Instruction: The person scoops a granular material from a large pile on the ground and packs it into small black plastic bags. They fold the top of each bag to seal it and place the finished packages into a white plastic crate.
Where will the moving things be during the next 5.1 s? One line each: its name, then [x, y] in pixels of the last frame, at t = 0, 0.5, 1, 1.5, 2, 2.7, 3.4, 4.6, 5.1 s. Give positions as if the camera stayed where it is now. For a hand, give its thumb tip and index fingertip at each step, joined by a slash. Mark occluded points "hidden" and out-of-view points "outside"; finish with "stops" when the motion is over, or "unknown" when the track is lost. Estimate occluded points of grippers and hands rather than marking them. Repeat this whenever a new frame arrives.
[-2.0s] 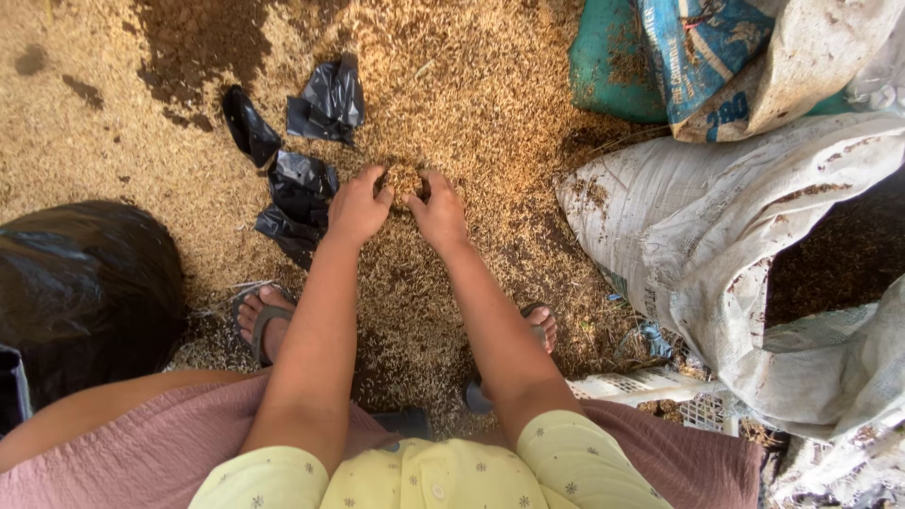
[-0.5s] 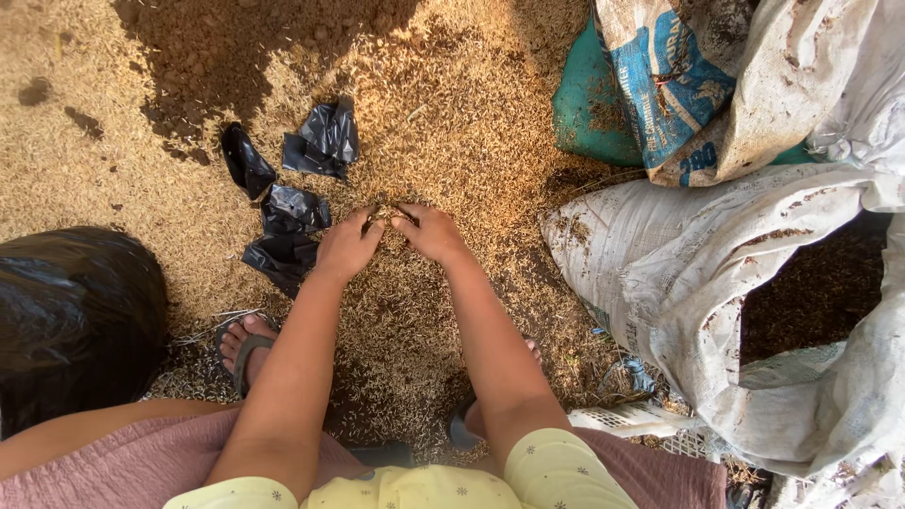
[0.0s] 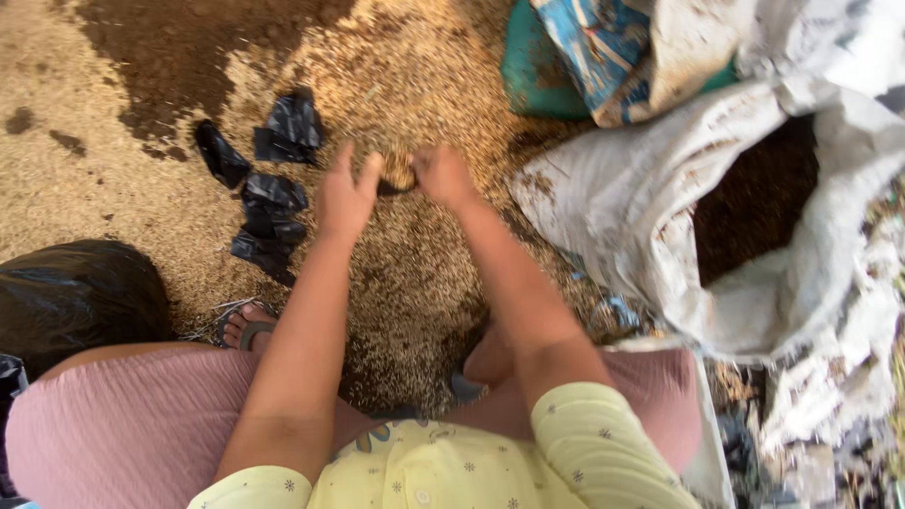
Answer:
small black plastic bag: [396, 170] [867, 469] [656, 435] [650, 419] hidden hidden outside stops
small black plastic bag: [294, 122] [294, 122] [294, 122] [294, 122] [294, 122] [312, 89] [522, 210] [494, 233] [480, 228]
left hand: [371, 159]/[349, 143] [366, 243]/[354, 208] [346, 287]/[330, 248] [365, 287]/[348, 254] [372, 232]/[361, 232] [328, 111]/[311, 98] [463, 185]/[465, 154] [430, 205]/[416, 206] [409, 176]/[400, 176]
right hand: [414, 157]/[414, 161] [858, 461]/[856, 456] [654, 442]/[650, 441] [663, 424]/[656, 428] [715, 362]/[740, 357] [564, 295]/[573, 261] [511, 231]/[530, 230] [482, 229]/[508, 188] [508, 213]/[501, 221]

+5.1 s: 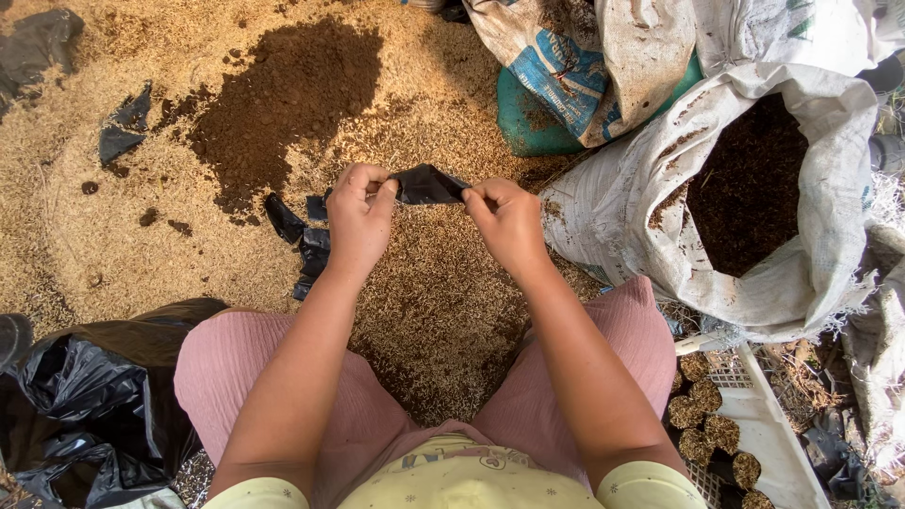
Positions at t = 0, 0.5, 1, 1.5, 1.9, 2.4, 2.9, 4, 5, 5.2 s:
small black plastic bag: [428, 185] [434, 193] [442, 188] [454, 196] [447, 197] [459, 185] [448, 197] [442, 197] [393, 240] [371, 244]
left hand: [396, 182]/[390, 183] [409, 195]/[399, 189] [412, 197]/[404, 190] [417, 194]/[413, 195] [411, 200]/[409, 195] [407, 188]/[404, 181] [419, 202]/[408, 201] [409, 202]/[409, 185] [360, 221]/[361, 223] [341, 231]/[338, 238]
right hand: [466, 193]/[466, 202] [449, 196]/[451, 198] [434, 212]/[430, 208] [429, 221]/[428, 190] [428, 233]/[430, 215] [491, 172]/[462, 174] [429, 221]/[432, 193] [426, 236]/[435, 219] [645, 300]/[661, 276] outside

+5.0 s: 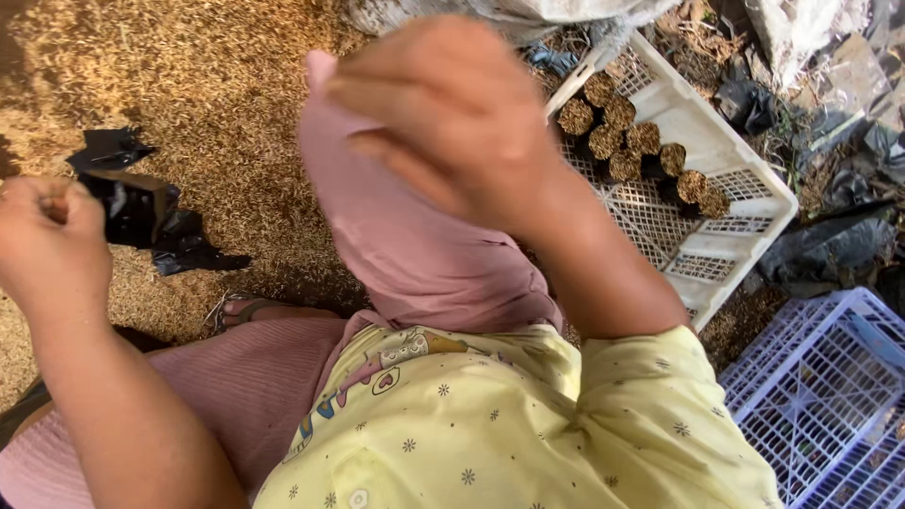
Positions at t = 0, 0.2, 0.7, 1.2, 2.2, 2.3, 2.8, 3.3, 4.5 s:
small black plastic bag: [130, 206] [122, 222] [138, 211] [171, 175] [192, 158] [193, 157] [215, 159] [191, 154] [199, 161]
left hand: [73, 205]/[79, 207] [74, 226]/[83, 235] [94, 225]/[94, 221] [133, 164]/[118, 161] [180, 160]/[173, 156] [180, 162]/[174, 156] [206, 180]/[186, 161] [190, 163]/[178, 154] [195, 182]/[178, 160]
right hand: [375, 150]/[365, 104] [822, 85]/[801, 27] [444, 161]/[447, 138] [341, 44]/[338, 13] [260, 164]/[238, 134] [253, 147]/[243, 122] [166, 127]/[170, 130] [309, 72]/[313, 63] [187, 77]/[186, 100]

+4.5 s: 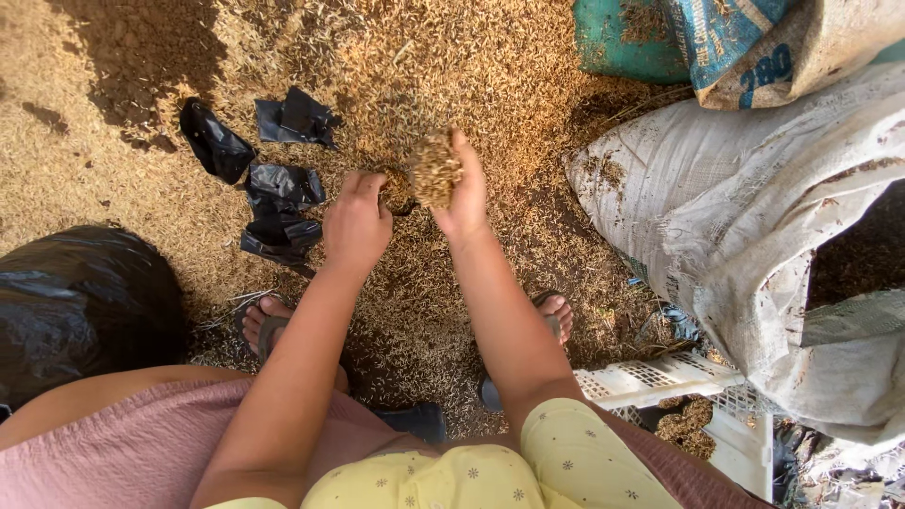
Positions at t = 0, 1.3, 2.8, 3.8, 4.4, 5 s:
left hand: [378, 208]/[381, 178] [385, 181]/[382, 181] [394, 179]/[395, 177] [373, 191]/[374, 170] [384, 181]/[371, 176] [388, 182]/[387, 175]
right hand: [462, 133]/[434, 134] [407, 204]/[398, 197] [402, 206]/[401, 194] [421, 184]/[419, 177] [405, 204]/[431, 191] [404, 207]/[399, 187]

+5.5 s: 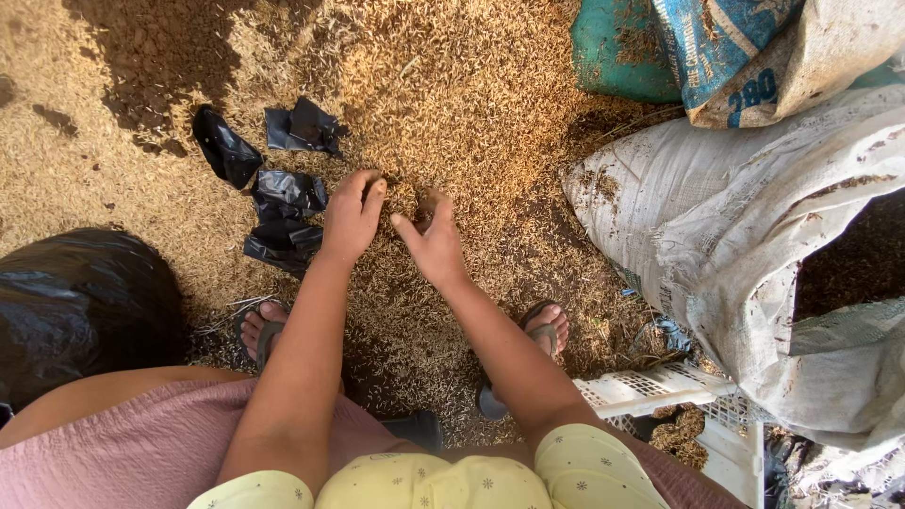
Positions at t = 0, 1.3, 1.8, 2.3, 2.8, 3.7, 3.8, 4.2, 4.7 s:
left hand: [386, 182]/[378, 174] [390, 190]/[382, 170] [399, 188]/[401, 185] [379, 199]/[373, 182] [376, 201]/[375, 190] [380, 204]/[364, 185] [383, 206]/[371, 182] [390, 194]/[391, 180] [404, 185]/[406, 183]
right hand: [401, 217]/[427, 193] [412, 205]/[419, 182] [410, 209]/[407, 198] [447, 229]/[453, 210] [410, 208]/[400, 192] [397, 215]/[421, 178] [394, 220]/[418, 179] [411, 214]/[423, 182] [408, 209]/[408, 190]

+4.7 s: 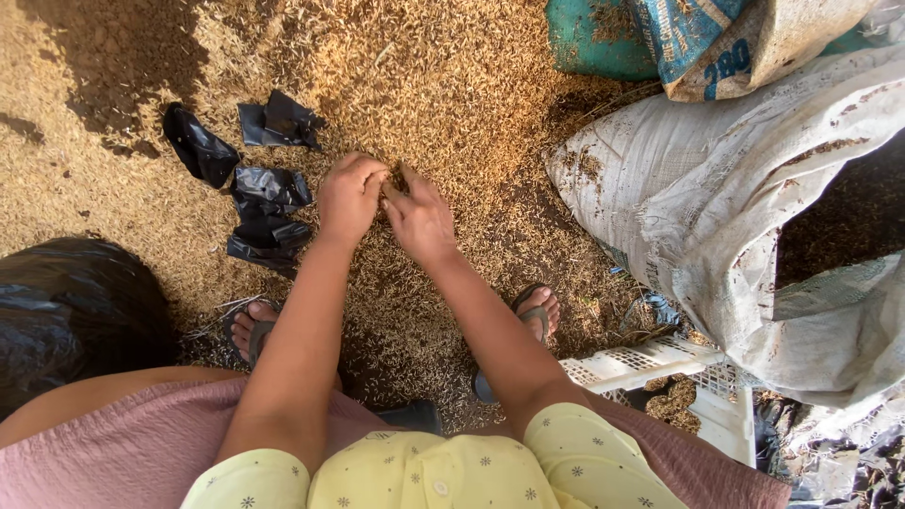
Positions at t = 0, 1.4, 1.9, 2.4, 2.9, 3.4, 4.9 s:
small black plastic bag: [392, 182] [885, 488] [685, 443] [679, 436] hidden hidden hidden
small black plastic bag: [290, 117] [290, 117] [290, 117] [290, 117] [290, 117] [304, 118] [515, 296]
right hand: [387, 198]/[386, 179] outside [692, 455]/[685, 453] [718, 462]/[703, 473] [825, 470]/[866, 432] [630, 464]/[630, 400] [533, 359]/[571, 345]

